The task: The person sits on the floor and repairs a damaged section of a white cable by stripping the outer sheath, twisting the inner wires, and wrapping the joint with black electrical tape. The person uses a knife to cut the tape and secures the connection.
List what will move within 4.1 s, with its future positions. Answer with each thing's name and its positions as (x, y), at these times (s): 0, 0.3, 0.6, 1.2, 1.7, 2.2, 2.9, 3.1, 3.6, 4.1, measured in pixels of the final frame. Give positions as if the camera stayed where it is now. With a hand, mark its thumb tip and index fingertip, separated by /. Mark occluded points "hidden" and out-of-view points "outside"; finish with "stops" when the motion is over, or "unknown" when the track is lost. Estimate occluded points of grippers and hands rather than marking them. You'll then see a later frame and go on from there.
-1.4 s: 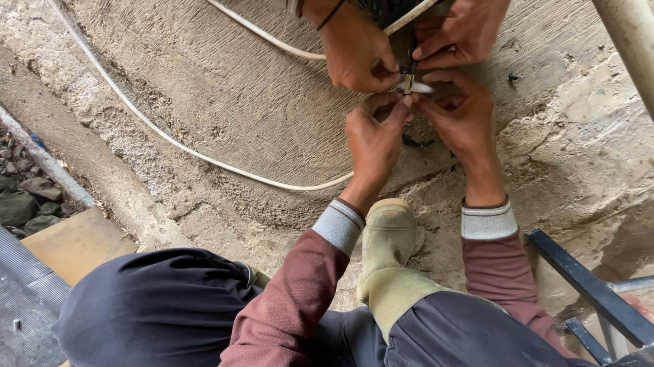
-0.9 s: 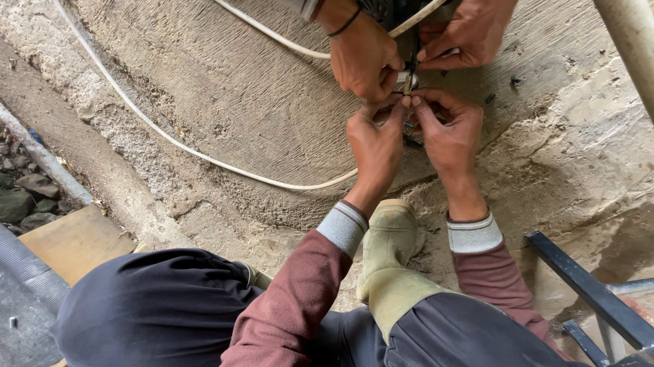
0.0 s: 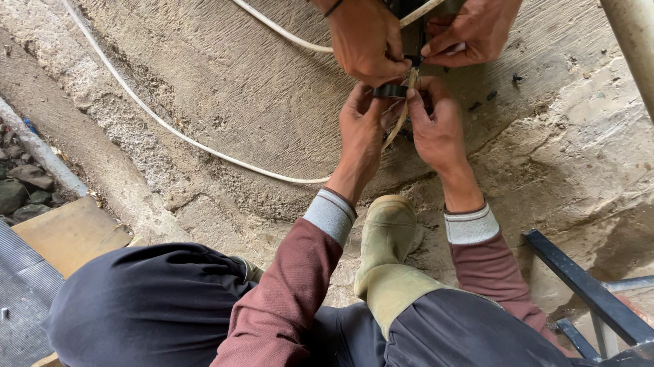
black electrical tape roll: (389, 91) (390, 89) (396, 90) (419, 94) (445, 90) (433, 85) (394, 78) (389, 80) (387, 83) (393, 91)
left hand: (386, 89)/(388, 80) (376, 91)/(385, 77) (387, 93)/(381, 75) (416, 103)/(421, 90) (419, 101)/(423, 92) (414, 90)/(410, 93) (396, 94)/(402, 99) (386, 89)/(376, 80) (402, 103)/(371, 67) (402, 102)/(409, 104)
right hand: (410, 89)/(408, 93) (411, 87)/(405, 88) (417, 97)/(424, 78) (426, 89)/(431, 74) (455, 81)/(453, 69) (437, 79)/(446, 60) (418, 89)/(419, 79) (412, 89)/(417, 74) (414, 90)/(412, 82) (384, 108)/(399, 86)

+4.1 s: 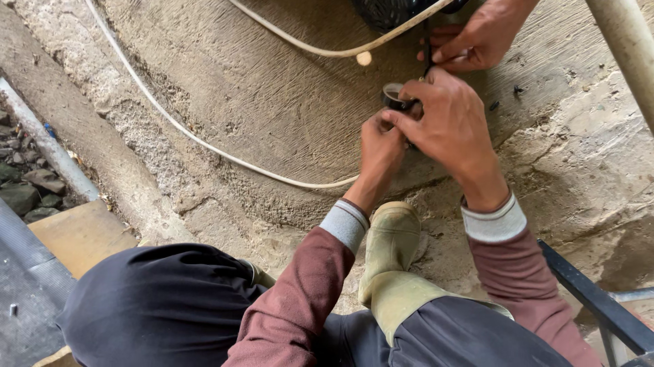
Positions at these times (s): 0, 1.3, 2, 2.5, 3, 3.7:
black electrical tape roll: (399, 97) (432, 85) (401, 84) (391, 84) (418, 79) (439, 93)
white cable: (217, 151) (221, 153) (223, 154) (226, 154) stops
left hand: (407, 110)/(413, 112) (412, 95)/(418, 100) (409, 98)/(416, 101) (404, 99)/(415, 106) (416, 93)/(425, 90) (416, 98)/(421, 96)
right hand: (389, 113)/(404, 93) (425, 95)/(427, 90) (428, 75)/(432, 73) (380, 87)/(400, 80) (404, 78)/(430, 83) (444, 97)/(457, 97)

